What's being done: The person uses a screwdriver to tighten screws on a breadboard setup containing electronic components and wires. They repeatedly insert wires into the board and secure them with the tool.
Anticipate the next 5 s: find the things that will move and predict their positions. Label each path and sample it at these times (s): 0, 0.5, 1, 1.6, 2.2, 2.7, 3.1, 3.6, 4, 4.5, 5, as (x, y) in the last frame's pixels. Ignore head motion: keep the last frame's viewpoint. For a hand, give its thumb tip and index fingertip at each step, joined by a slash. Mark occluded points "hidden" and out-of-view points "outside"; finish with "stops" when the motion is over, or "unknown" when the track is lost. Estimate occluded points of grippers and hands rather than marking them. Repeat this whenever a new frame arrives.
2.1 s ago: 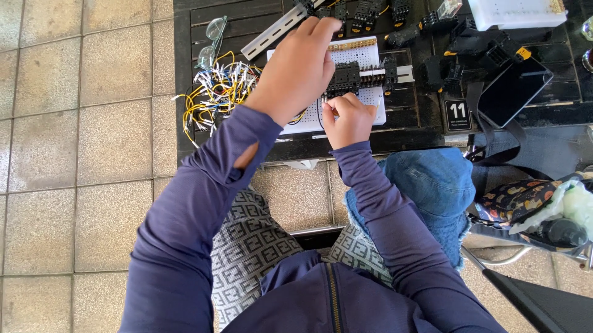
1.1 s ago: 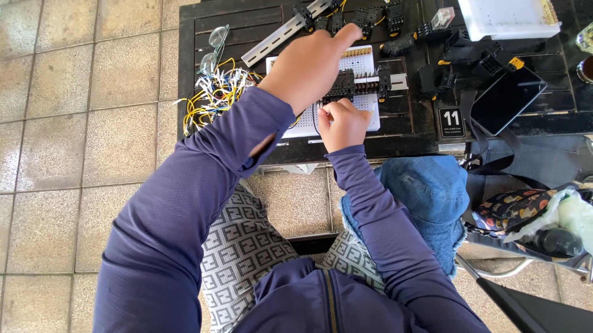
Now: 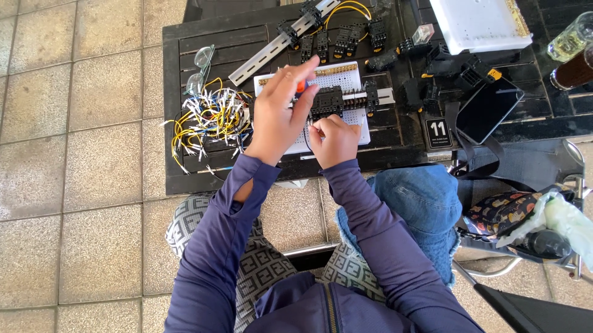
blue and orange screwdriver: (300, 87) (301, 87) (303, 88) (318, 85) (346, 85) (350, 85) (348, 78) (354, 83) (355, 76) hidden hidden
short yellow wire: hidden (332, 136) (342, 124) (332, 141) (338, 143) (336, 142) stops
left hand: (313, 85)/(315, 59) (313, 90)/(317, 66) (313, 94)/(315, 69) (329, 90)/(329, 54) (351, 91)/(361, 58) (353, 92)/(365, 60) (350, 84)/(361, 53) (375, 83)/(349, 78) (371, 72)/(356, 55) (356, 75)/(359, 43) (373, 70)/(355, 63)
right hand: (314, 128)/(318, 136) (350, 135)/(359, 140) (376, 111)/(376, 110) (355, 120)/(354, 105) (353, 116)/(363, 113) (353, 114)/(362, 113) (353, 115)/(359, 113) (351, 115)/(357, 111) (349, 114)/(357, 111) (346, 112)/(356, 111) (346, 109)/(356, 109)

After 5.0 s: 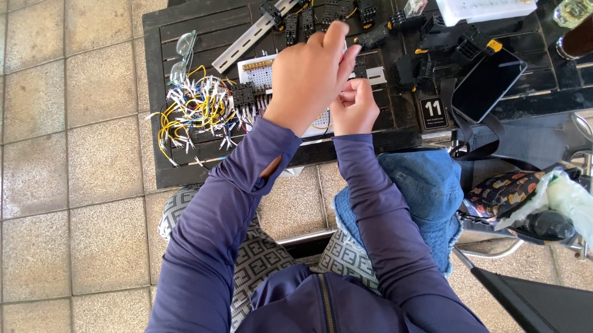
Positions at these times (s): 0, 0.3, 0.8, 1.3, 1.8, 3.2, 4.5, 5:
blue and orange screwdriver: hidden hidden (337, 49) (336, 52) (337, 54) (327, 49) (143, 104) (171, 100)
left hand: (355, 47)/(336, 41) (357, 42)/(340, 9) (346, 45)/(348, 11) (327, 47)/(339, 9) (351, 45)/(355, 18) (328, 42)/(331, 6) (109, 124)/(106, 110) (137, 119)/(132, 105)
right hand: (335, 92)/(344, 91) (340, 94)/(344, 86) (338, 95)/(342, 84) (338, 97)/(343, 79) (340, 98)/(341, 83) (332, 102)/(337, 87) (253, 160)/(252, 150) (249, 149)/(256, 147)

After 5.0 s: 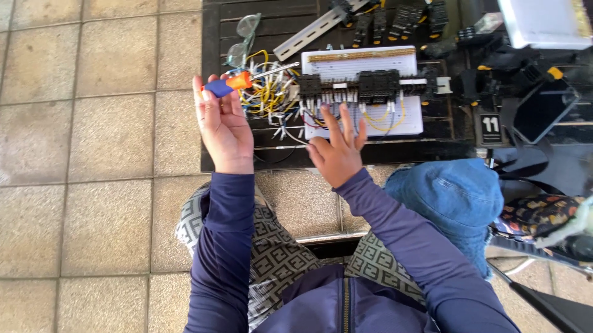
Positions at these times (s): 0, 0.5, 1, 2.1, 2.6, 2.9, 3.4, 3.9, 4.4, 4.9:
blue and orange screwdriver: (238, 81) (241, 80) (238, 78) (327, 184) (329, 192) (333, 186) (340, 174) (385, 57) (384, 54) (394, 58)
short white wire: (293, 139) (296, 136) (326, 118) (352, 140) (365, 143) (376, 145) (380, 147) (379, 132) (367, 135) (366, 135)
left hand: (204, 96)/(195, 80) (208, 94)/(197, 82) (207, 90)/(197, 79) (359, 151)/(365, 160) (373, 159)/(372, 173) (365, 158)/(363, 174) (371, 161)/(375, 138) (379, 52)/(392, 9) (377, 57)/(398, 11) (390, 61)/(417, 24)
right hand: (307, 142)/(314, 141) (305, 135)/(310, 139) (348, 124)/(347, 123) (372, 134)/(372, 129) (369, 144)/(364, 141) (361, 149)/(360, 144) (374, 122)/(375, 121) (376, 112)/(378, 102) (364, 113)/(373, 114) (364, 112)/(375, 113)

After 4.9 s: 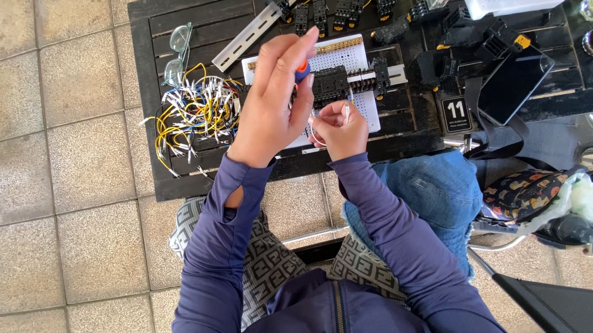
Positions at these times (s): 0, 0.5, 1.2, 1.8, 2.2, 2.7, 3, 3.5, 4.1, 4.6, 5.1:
blue and orange screwdriver: (302, 72) (301, 71) (299, 70) (299, 72) (299, 73) (297, 67) (305, 70) (299, 66) (297, 71) (305, 66) (326, 75)
short white wire: (319, 142) (318, 139) (319, 138) (320, 137) (319, 135) (318, 135) (318, 134) (317, 135) (324, 131) (338, 135) (326, 140)
left hand: (304, 74)/(313, 34) (302, 70)/(313, 32) (302, 68)/(308, 29) (301, 71)/(305, 32) (300, 72)/(305, 31) (306, 69)/(311, 45) (297, 69)/(308, 37) (312, 68)/(306, 37) (297, 67)/(304, 39) (307, 66)/(299, 32) (329, 81)/(336, 53)
right hand: (312, 117)/(323, 118) (310, 115)/(322, 110) (312, 112)/(325, 109) (313, 115)/(325, 109) (313, 113)/(324, 107) (310, 110)/(323, 104) (310, 110)/(323, 105) (310, 110)/(322, 106) (321, 108)/(328, 103) (355, 110)/(361, 89) (338, 114)/(335, 109)

